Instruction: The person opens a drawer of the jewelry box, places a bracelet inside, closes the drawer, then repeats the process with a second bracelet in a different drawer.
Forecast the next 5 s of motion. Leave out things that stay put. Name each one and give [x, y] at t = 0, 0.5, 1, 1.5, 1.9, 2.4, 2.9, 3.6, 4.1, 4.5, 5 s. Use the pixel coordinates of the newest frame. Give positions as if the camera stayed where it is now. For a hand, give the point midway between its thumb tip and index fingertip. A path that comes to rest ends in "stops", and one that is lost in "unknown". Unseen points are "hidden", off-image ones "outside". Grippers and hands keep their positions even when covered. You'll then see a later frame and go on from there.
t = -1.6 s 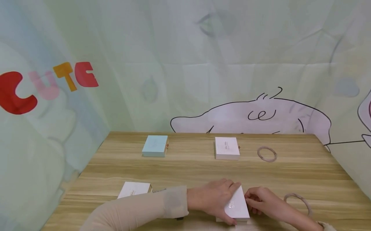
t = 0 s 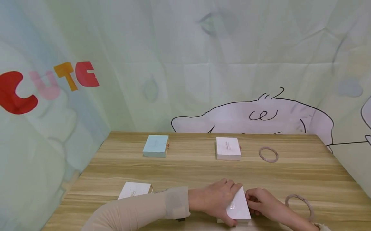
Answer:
right hand: [238, 203] [238, 203] [240, 202] [240, 203] [242, 203] [243, 203] [244, 203] [247, 203] [249, 202] stops

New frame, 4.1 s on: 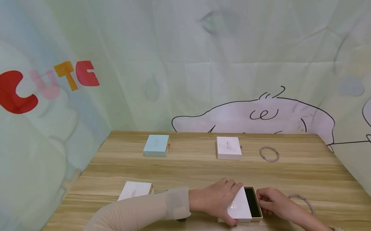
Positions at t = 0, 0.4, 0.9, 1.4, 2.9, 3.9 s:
right hand: [250, 202] [252, 202] [253, 202] [254, 202] [258, 202] [261, 203]

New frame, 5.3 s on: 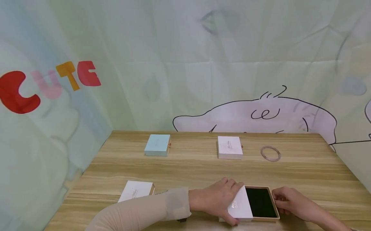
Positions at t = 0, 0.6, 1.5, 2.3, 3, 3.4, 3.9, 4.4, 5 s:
right hand: [265, 203] [265, 203] [266, 202] [272, 194] [282, 198] [281, 202] [284, 203] stops

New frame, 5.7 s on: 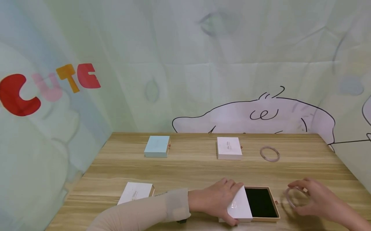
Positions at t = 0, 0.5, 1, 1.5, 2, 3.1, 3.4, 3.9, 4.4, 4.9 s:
pale purple bangle bracelet: [299, 198] [293, 196] [288, 195] [283, 195] [278, 198] [264, 202] [263, 202] [261, 203] stops
right hand: [284, 197] [278, 195] [272, 195] [267, 196] [262, 198] [249, 202] [248, 202] [246, 202] stops

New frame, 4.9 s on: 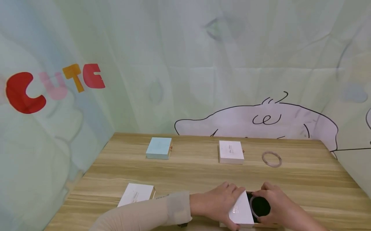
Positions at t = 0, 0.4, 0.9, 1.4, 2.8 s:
right hand: [246, 206] [246, 206] [245, 206] [245, 206] [266, 193]

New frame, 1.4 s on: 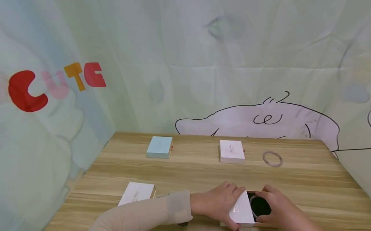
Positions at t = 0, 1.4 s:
right hand: [246, 205] [266, 193]

